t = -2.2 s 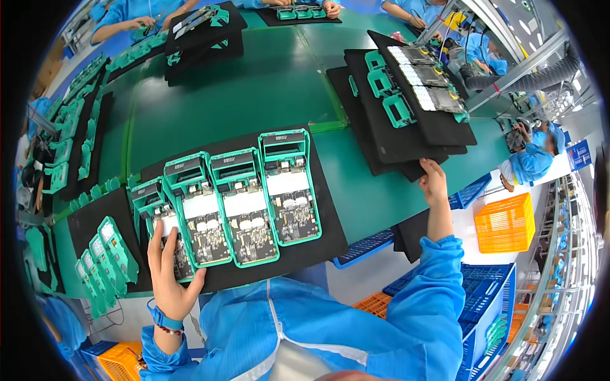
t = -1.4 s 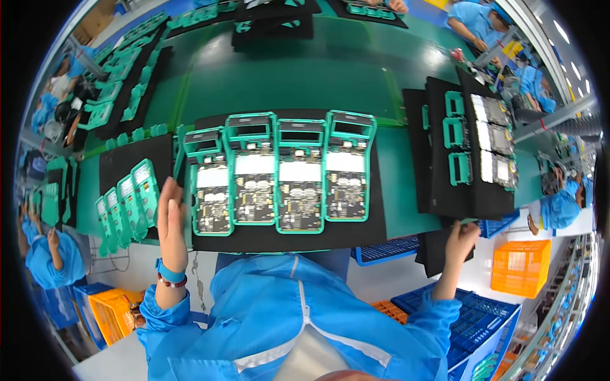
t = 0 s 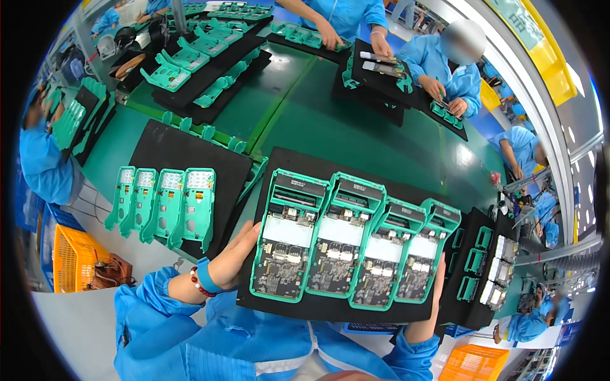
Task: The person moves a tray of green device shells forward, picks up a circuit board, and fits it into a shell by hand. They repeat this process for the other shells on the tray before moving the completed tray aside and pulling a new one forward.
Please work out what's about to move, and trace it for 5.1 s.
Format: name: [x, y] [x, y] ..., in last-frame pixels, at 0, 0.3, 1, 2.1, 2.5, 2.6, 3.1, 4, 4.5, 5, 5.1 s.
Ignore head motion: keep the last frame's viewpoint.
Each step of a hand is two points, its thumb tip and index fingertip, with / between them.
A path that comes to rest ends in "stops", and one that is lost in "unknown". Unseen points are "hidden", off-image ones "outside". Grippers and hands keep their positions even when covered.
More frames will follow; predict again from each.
stack of black foam trays with assembled devices: [345, 243] [350, 216] [357, 204] [339, 149] [339, 148] [339, 144] [349, 148] [331, 143] stops
black foam tray for shells: [186, 186] [186, 186] [186, 186] [186, 186] [186, 186] [186, 186] [186, 186] [182, 185] [166, 173] stops
left hand: [259, 225]/[277, 224] [278, 234]/[282, 217] [335, 238]/[319, 212] [344, 193]/[349, 195] [319, 201]/[323, 206] [316, 201]/[319, 204] [198, 274]/[202, 269] [163, 231]/[169, 229] [203, 274]/[204, 260] [300, 199]/[302, 203] [296, 202]/[297, 199]
right hand: [438, 262]/[426, 244] [439, 183]/[418, 175] [436, 233]/[416, 222] [401, 159]/[384, 162] [399, 195]/[394, 190] [400, 193]/[389, 189] [411, 173]/[395, 171] [245, 215]/[262, 191] [361, 210]/[366, 199] [413, 156]/[391, 152] [408, 157]/[386, 152]

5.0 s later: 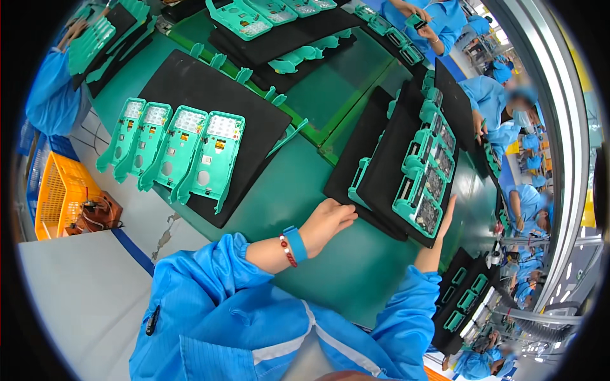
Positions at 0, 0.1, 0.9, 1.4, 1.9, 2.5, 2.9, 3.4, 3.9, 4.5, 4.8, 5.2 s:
stack of black foam trays with assembled devices: [400, 164] [399, 163] [396, 135] stops
black foam tray for shells: [208, 133] [208, 133] [208, 133] [210, 136] [201, 136] [274, 243] [361, 304] [349, 267] stops
green device shell: [216, 157] [216, 157] [216, 157] [216, 157] [214, 156] [247, 320] [328, 318] [343, 262] [326, 256] [320, 253] [318, 249] [332, 260]
green device shell: [179, 148] [179, 148] [179, 148] [179, 148] [174, 144] [234, 261] [368, 301] [374, 269] [351, 278] [355, 282] stops
green device shell: [150, 139] [150, 139] [150, 139] [150, 139] [143, 128] [221, 179] [400, 272] [399, 278] [385, 281] [374, 292] stops
green device shell: [125, 132] [125, 132] [125, 132] [125, 132] [117, 124] [227, 115] [424, 256] [416, 289] [399, 299] [393, 300] stops
circuit board with green end piece: [470, 332] [470, 332] [470, 332] [470, 332] [470, 332] [470, 332] [470, 332] [470, 332] [470, 332] [470, 332] [468, 331] [451, 330]
left hand: [353, 207]/[349, 208] [349, 209]/[347, 203] [252, 249]/[262, 235] [168, 192]/[164, 176] [167, 181]/[147, 150] [159, 258]/[167, 198] [327, 269]/[345, 260] [341, 263]/[359, 250] [322, 304]/[325, 295] [298, 269]/[304, 234] [296, 267]/[302, 236] [304, 276]/[316, 250]
right hand: [454, 195]/[436, 182] [450, 194]/[433, 181] [450, 195]/[448, 187] [378, 239]/[386, 231] [339, 243]/[344, 233] [372, 274]/[352, 240] [393, 326]/[398, 308] [323, 324]/[321, 321] [351, 303]/[367, 302] [367, 309]/[393, 300] [464, 341]/[458, 336] [454, 336]/[449, 335]

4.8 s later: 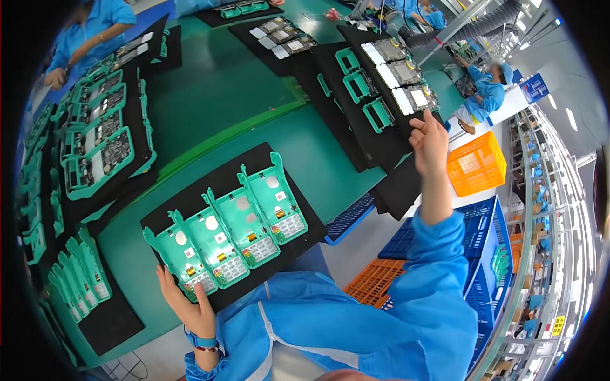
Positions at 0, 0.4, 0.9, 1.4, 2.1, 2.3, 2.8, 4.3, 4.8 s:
green device shell: [183, 259] [184, 259] [184, 259] [184, 259] [184, 259] [184, 259] [191, 264] [189, 260] [178, 301]
circuit board with green end piece: [416, 99] [384, 128] [228, 271] [232, 287] [240, 289] [230, 304] [186, 257] [182, 260] [194, 270]
left hand: [195, 286]/[165, 270] [192, 291]/[160, 274] [240, 282]/[218, 246] [255, 301]/[228, 259] [244, 303]/[241, 291] [257, 314]/[224, 281] [215, 307]/[209, 295] [238, 304]/[209, 276] [169, 335]/[162, 311]
right hand: [428, 111]/[418, 115] [399, 126]/[393, 133] [264, 276]/[250, 261] [271, 277]/[258, 273] [265, 303]/[245, 284] [275, 314]/[236, 289] [200, 250]/[186, 219] [163, 249]/[160, 213] [205, 299]/[178, 236]

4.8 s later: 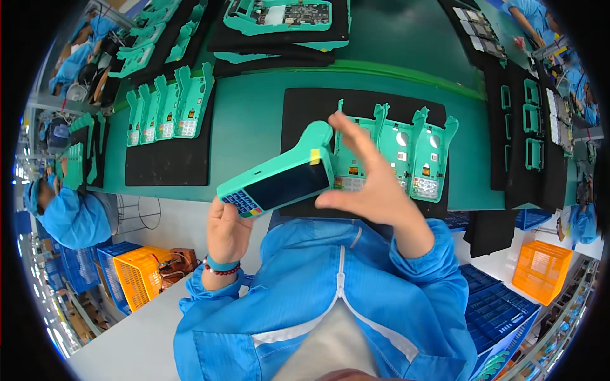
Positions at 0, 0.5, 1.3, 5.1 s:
green device shell: [278, 181] [301, 189] [322, 188] [298, 141]
circuit board with green end piece: [318, 164] [325, 182] hidden [299, 143]
circuit board with green end piece: [559, 131] [559, 131] [559, 131] [387, 177]
left hand: [234, 208]/[246, 183] [241, 203]/[272, 186] [258, 214]/[278, 191] unknown
right hand: [317, 197]/[334, 122] [304, 206]/[335, 152] [349, 173]/[354, 138] [400, 190]/[391, 189]

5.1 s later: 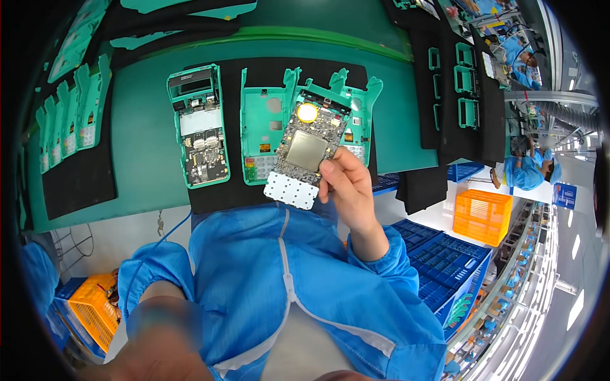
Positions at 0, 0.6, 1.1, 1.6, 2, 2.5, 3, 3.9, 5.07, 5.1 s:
circuit board with green end piece: [307, 150] [339, 146] [308, 162] [294, 163] [289, 168] [287, 170] [323, 143] [260, 170] [268, 177] [269, 178]
right hand: [324, 163]/[313, 163] [311, 166]/[297, 161] [328, 172]/[324, 171] [323, 163]/[317, 162] [318, 168]/[313, 170] [315, 171]/[318, 176] [351, 158]/[340, 127] [258, 215]/[267, 194] [292, 192]/[303, 163] [291, 192]/[302, 165]

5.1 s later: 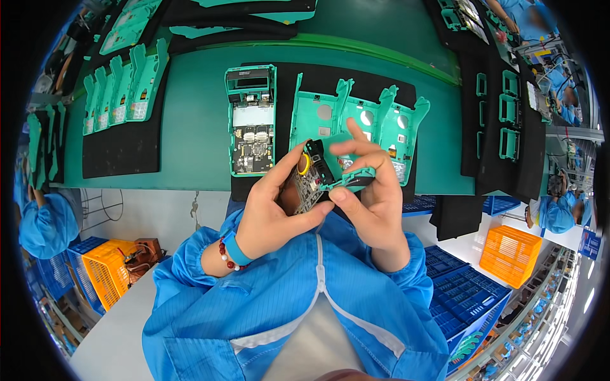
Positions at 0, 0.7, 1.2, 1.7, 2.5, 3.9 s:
green device shell: [313, 122] [313, 122] [313, 122] [313, 122] [311, 135] [319, 129]
circuit board with green end piece: [313, 176] [319, 187] [325, 196] [322, 209] [325, 135] [318, 128]
left hand: [328, 210]/[304, 144] [328, 215]/[320, 162] [316, 222]/[314, 152] [316, 234]/[321, 184] [295, 197]/[301, 186] [300, 190]/[311, 173]
right hand: [330, 195]/[345, 172] [342, 193]/[346, 178] [348, 205]/[355, 170] [332, 244]/[335, 194] [348, 127]/[353, 94] [315, 87]/[338, 68]

